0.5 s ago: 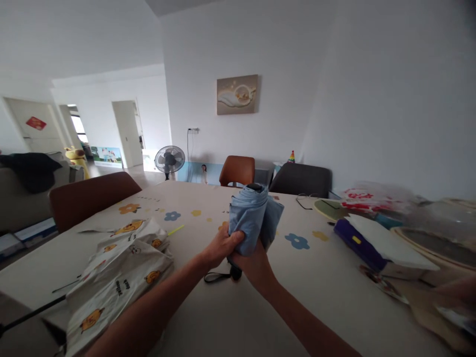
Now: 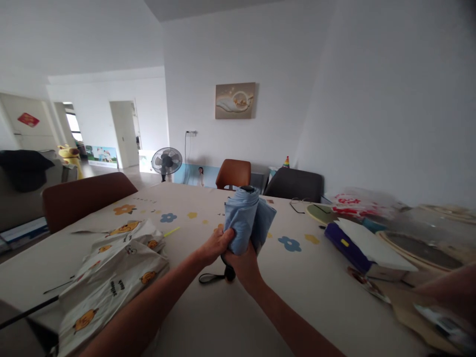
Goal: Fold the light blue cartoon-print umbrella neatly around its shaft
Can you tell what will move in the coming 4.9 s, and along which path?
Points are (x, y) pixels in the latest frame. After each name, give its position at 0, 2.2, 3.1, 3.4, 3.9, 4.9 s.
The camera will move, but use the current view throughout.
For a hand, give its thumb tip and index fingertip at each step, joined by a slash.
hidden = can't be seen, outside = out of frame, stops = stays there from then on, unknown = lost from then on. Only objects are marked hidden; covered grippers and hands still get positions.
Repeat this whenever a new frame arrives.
light blue folding umbrella: (240, 228) (229, 223) (242, 237) (236, 229) (230, 225) (234, 227)
left hand: (235, 228)/(236, 239) (238, 207)/(234, 202) (258, 225)/(248, 211) (246, 217)/(241, 213) (237, 213)/(235, 208) (240, 214)/(236, 211)
right hand: (224, 244)/(231, 229) (231, 263)/(230, 260) (233, 200)/(235, 197) (234, 169)/(238, 170) (238, 231)/(249, 236) (244, 241)/(238, 220)

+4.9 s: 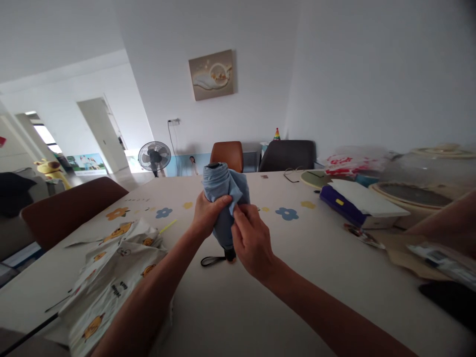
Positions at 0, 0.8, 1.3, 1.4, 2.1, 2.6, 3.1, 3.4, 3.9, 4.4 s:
light blue folding umbrella: (224, 209) (225, 209) (223, 207) (223, 208) (218, 207) stops
left hand: (228, 195)/(225, 192) (216, 190)/(221, 195) (221, 196)/(220, 199) (219, 193)/(219, 196) (212, 186)/(217, 181) (209, 189)/(224, 192) (207, 187)/(221, 191) (206, 187)/(217, 190) (212, 188)/(217, 183) (214, 194)/(222, 192)
right hand: (236, 222)/(226, 201) (208, 233)/(206, 205) (213, 223)/(208, 202) (213, 228)/(208, 207) (233, 217)/(235, 199) (232, 222)/(229, 226) (222, 232)/(214, 230) (221, 219)/(214, 207) (214, 215)/(214, 190) (205, 236)/(195, 219)

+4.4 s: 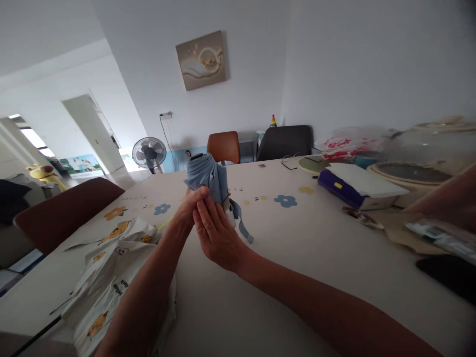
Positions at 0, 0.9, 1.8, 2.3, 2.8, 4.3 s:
light blue folding umbrella: (210, 198) (207, 201) (211, 200) (215, 202) (216, 214) (217, 212)
left hand: (208, 186)/(217, 183) (204, 187)/(217, 189) (213, 185)/(219, 183) (196, 168)/(216, 175) (198, 173)/(216, 171) (212, 175)/(216, 179)
right hand: (203, 229)/(191, 213) (218, 230)/(221, 209) (210, 222)/(219, 207) (214, 220)/(217, 202) (216, 230)/(210, 229) (206, 221)/(215, 196)

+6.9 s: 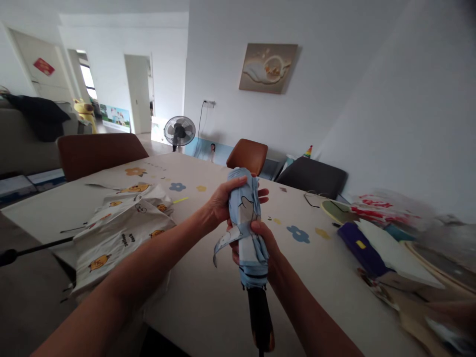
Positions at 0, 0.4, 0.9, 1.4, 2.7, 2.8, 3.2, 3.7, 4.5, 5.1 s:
light blue folding umbrella: (248, 238) (243, 232) (241, 225) (242, 226) (241, 223) (241, 221) (244, 227) (245, 237) (243, 228) (240, 228)
left hand: (246, 177)/(255, 176) (248, 176)/(249, 182) (249, 175)/(243, 178) (252, 173)/(255, 183) (248, 176)/(244, 179) (248, 178)/(240, 177) (251, 173)/(253, 184) (242, 170)/(255, 172) (251, 177)/(250, 183) (253, 181)/(246, 184)
right hand: (249, 222)/(232, 226) (247, 218)/(228, 225) (231, 227)/(233, 218) (235, 226)/(234, 225) (228, 223)/(232, 216) (229, 221)/(234, 215) (234, 222)/(238, 224) (247, 227)/(232, 237) (241, 220)/(230, 225) (233, 228)/(231, 226)

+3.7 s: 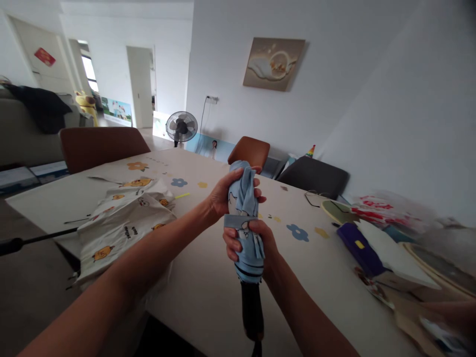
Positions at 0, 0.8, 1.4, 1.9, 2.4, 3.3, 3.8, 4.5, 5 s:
light blue folding umbrella: (246, 232) (244, 224) (241, 224) (241, 223) (241, 219) (237, 218) (231, 209) (245, 205) (238, 199)
left hand: (245, 167)/(258, 169) (254, 174)/(253, 179) (256, 178)/(249, 180) (250, 177)/(246, 181) (240, 165)/(244, 179) (237, 166)/(240, 172) (222, 169)/(228, 176) (247, 212)/(253, 214) (239, 203)/(246, 199)
right hand: (249, 222)/(233, 232) (243, 216)/(231, 220) (235, 223)/(232, 222) (249, 202)/(231, 207) unknown

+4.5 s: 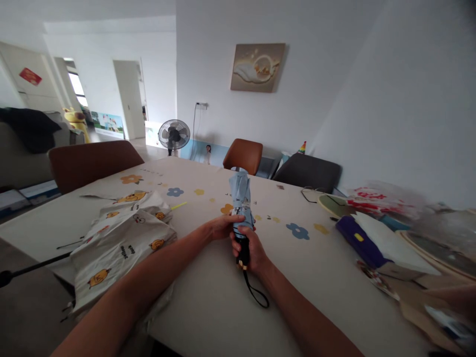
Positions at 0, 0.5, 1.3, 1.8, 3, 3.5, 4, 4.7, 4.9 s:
light blue folding umbrella: (242, 210) (234, 205) (240, 196) (237, 191) (254, 197) (251, 199) (256, 203) (250, 193) (252, 193)
left hand: (245, 217)/(251, 218) (236, 209)/(242, 204) (247, 217)/(250, 216) (244, 212)/(243, 210) (255, 224)/(250, 222) (253, 221)/(254, 225) (257, 227)/(254, 231) (252, 219)/(247, 217) (251, 220)/(246, 219)
right hand: (238, 226)/(234, 233) (228, 229)/(227, 236) (231, 221)/(236, 219) (229, 224)/(236, 218) (252, 201)/(262, 192) (266, 196)/(260, 198) (255, 198)/(255, 201) unknown

